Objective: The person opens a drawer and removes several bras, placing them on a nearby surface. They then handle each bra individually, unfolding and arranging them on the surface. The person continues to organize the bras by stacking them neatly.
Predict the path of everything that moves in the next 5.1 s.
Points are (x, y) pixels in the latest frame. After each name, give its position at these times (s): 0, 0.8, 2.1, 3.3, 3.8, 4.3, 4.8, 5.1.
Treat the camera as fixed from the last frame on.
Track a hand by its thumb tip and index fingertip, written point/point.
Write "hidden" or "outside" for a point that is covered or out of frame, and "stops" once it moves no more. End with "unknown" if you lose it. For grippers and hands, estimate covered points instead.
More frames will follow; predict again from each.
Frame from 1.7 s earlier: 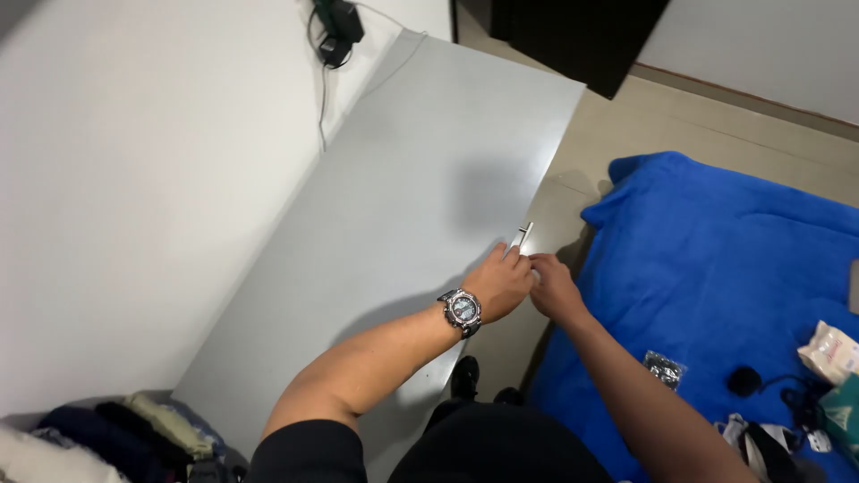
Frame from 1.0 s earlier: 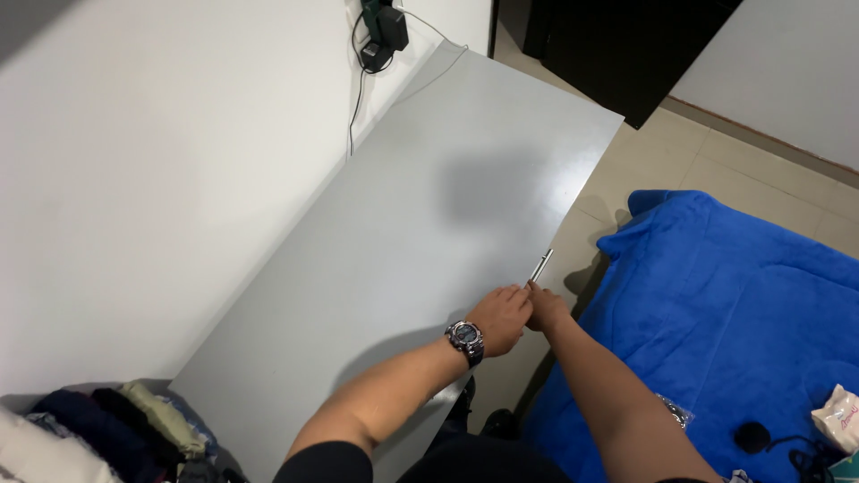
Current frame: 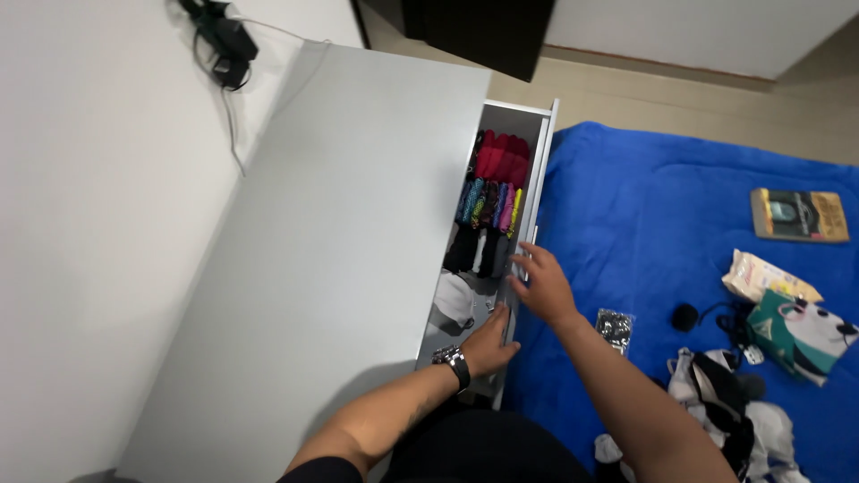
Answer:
gray dresser drawer: (491, 252) (513, 252) (541, 258) stops
white bra: (455, 301) (492, 306) (532, 319) stops
left hand: (521, 343)/(506, 306) (489, 325)/(479, 300) (486, 297)/(468, 274) (493, 316)/(478, 288) (511, 330)/(491, 297) (519, 337)/(494, 305) (503, 325)/(477, 292) (503, 323)/(477, 290)
right hand: (509, 278)/(511, 258) (554, 300)/(554, 288) (611, 312)/(607, 300) (559, 319)/(576, 288) (566, 330)/(585, 298) (572, 337)/(586, 302) (550, 324)/(565, 291) (552, 320)/(566, 287)

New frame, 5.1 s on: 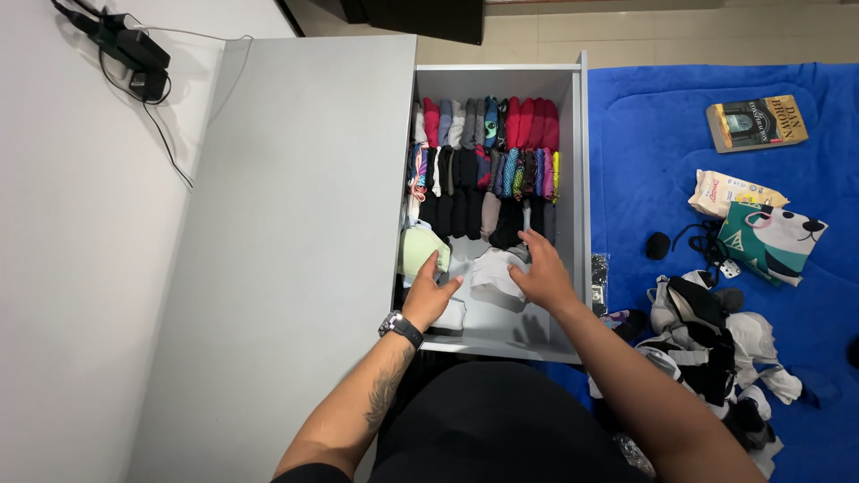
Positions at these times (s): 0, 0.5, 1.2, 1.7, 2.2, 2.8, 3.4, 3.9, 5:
white bra: (495, 272) (495, 272) (495, 272) (495, 272) (495, 272) (495, 267) (429, 257) (236, 339) outside
left hand: (460, 279)/(435, 252) (467, 277)/(437, 253) (455, 278)/(417, 257) (460, 296)/(429, 275) (465, 294)/(436, 275) (461, 296)/(440, 276) (398, 281)/(393, 257) (208, 354)/(195, 343) outside
right hand: (510, 266)/(520, 232) (518, 265)/(526, 232) (512, 262)/(520, 227) (508, 277)/(515, 246) (520, 273)/(534, 260) (502, 282)/(522, 278) (442, 273)/(439, 245) (245, 332)/(250, 315) (184, 422)/(167, 399)

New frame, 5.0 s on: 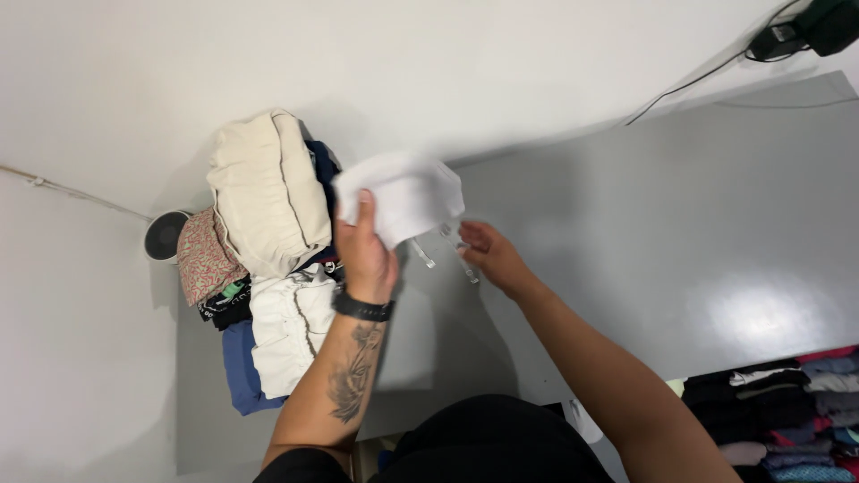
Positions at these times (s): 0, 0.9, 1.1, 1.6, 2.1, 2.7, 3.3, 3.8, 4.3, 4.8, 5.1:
white bra: (401, 196) (410, 227) stops
light green bra: (675, 388) (675, 388) (675, 388) (675, 388) (675, 388) (669, 395) (743, 437) (638, 316) (609, 256) (590, 276) (582, 286)
left hand: (362, 181)/(354, 170) (439, 252)/(443, 223) (466, 255)/(470, 224) (646, 359)/(669, 331) (676, 404)/(710, 386) (654, 391)/(680, 367) (702, 412)/(705, 385) (605, 309)/(599, 286) (586, 247)/(596, 228) (508, 220)/(514, 208) (511, 218)/(518, 223)
right hand: (458, 254)/(464, 222) (499, 280)/(501, 262) (531, 293)/(533, 276) (662, 376)/(672, 361) (681, 428)/(681, 431) (687, 408)/(684, 411) (781, 479)/(780, 447) (664, 346)/(674, 331) (676, 296)/(632, 287) (668, 304)/(647, 288) (681, 305)/(660, 290)

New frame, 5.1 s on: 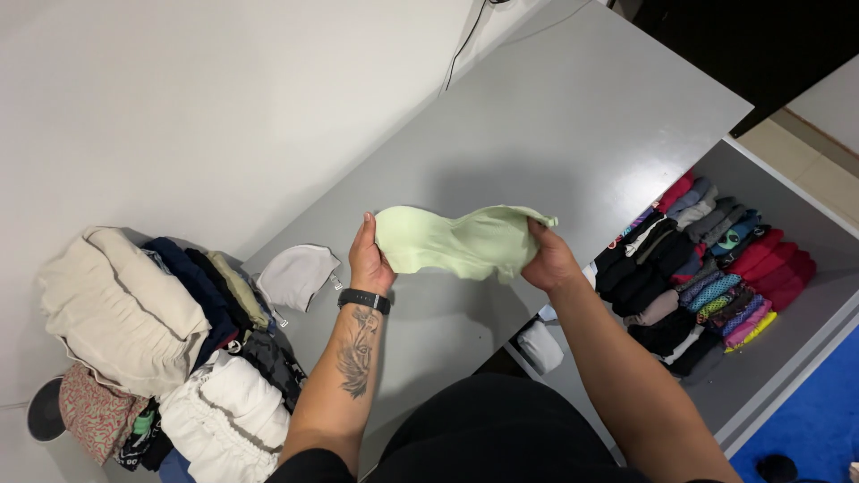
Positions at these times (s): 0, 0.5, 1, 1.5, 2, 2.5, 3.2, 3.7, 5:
light green bra: (456, 241) (452, 241) (439, 247) (408, 229) (385, 217) stops
light blue bra: (587, 275) (587, 275) (587, 275) (587, 275) (587, 275) (587, 275) (581, 285) (603, 290) (672, 312)
left hand: (369, 216)/(379, 217) (371, 214)/(374, 219) (385, 227)/(363, 210) (412, 266)/(400, 242) (404, 258)/(382, 227) (513, 261)/(507, 217) (569, 276)/(570, 237) (591, 279)/(595, 250) (659, 290)/(656, 278)
right hand: (527, 216)/(511, 213) (524, 213)/(513, 212) (502, 226)/(523, 216) (457, 242)/(472, 214) (438, 235)/(448, 217) (591, 250)/(595, 243) (570, 298)/(588, 294) (612, 305)/(611, 302) (665, 328)/(663, 311)

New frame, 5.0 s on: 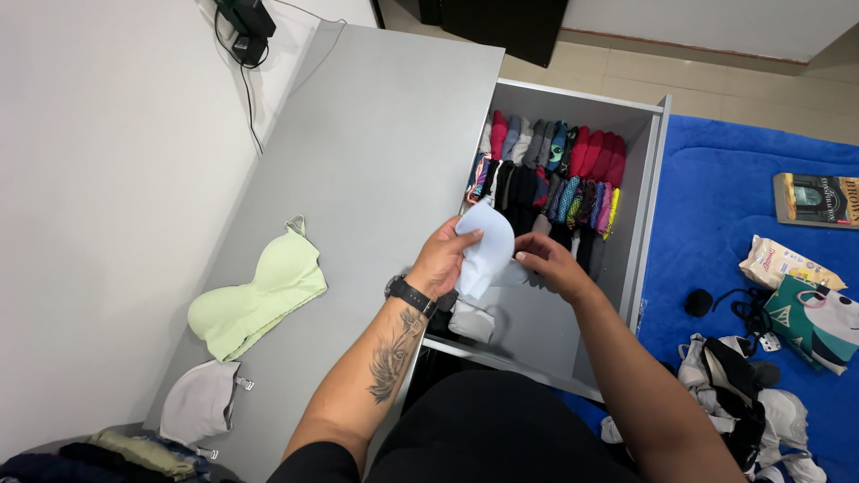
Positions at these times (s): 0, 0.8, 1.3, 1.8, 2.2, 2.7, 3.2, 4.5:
light blue bra: (486, 248) (467, 244) (468, 252) (442, 246) (320, 263) (252, 296) (256, 291) (262, 291)
left hand: (483, 233)/(478, 224) (399, 207)/(398, 198) (391, 219)/(389, 221) (362, 226)/(361, 227) (228, 283)/(226, 282) (169, 332)/(168, 330) (226, 306)/(186, 299) (442, 273)/(421, 234)
right hand: (512, 258)/(508, 244) (526, 238)/(502, 236) (555, 234)/(522, 231) (516, 250)/(509, 228) (379, 227)/(372, 204) (275, 249)/(268, 231) (274, 295)/(243, 256) (490, 237)/(497, 217)

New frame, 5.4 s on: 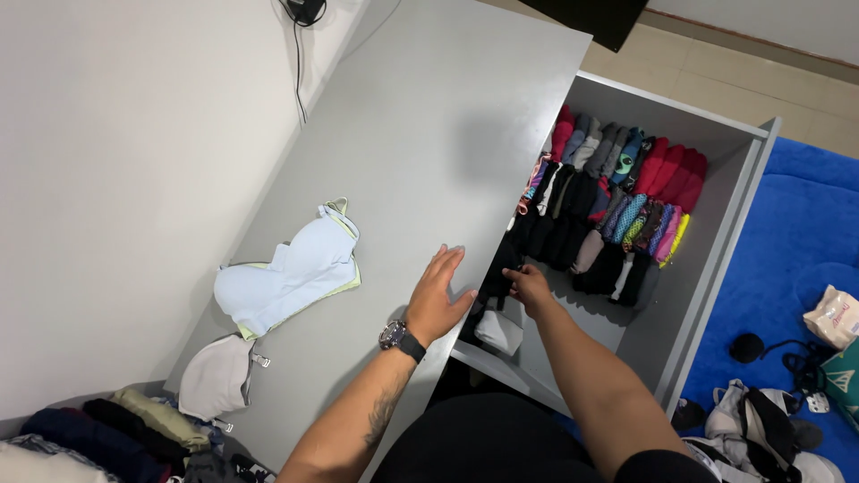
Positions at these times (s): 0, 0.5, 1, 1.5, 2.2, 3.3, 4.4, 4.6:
black bra with lace back: (502, 272) (533, 280) (424, 306) (361, 323) (297, 349) (298, 402) (300, 383) (303, 380)
left hand: (475, 290)/(462, 251) (474, 291)/(461, 254) (392, 289)/(394, 264) (330, 304)/(334, 294) (295, 349)/(289, 334) (263, 437)/(253, 429) (300, 415)/(296, 416) (313, 412)/(307, 414)
right hand: (504, 271)/(514, 274) (558, 281)/(561, 275) (457, 265)/(452, 260) (371, 302)/(388, 271) (339, 288)/(344, 294) (327, 321)/(327, 328) (373, 344)/(358, 336) (367, 342)/(357, 356)

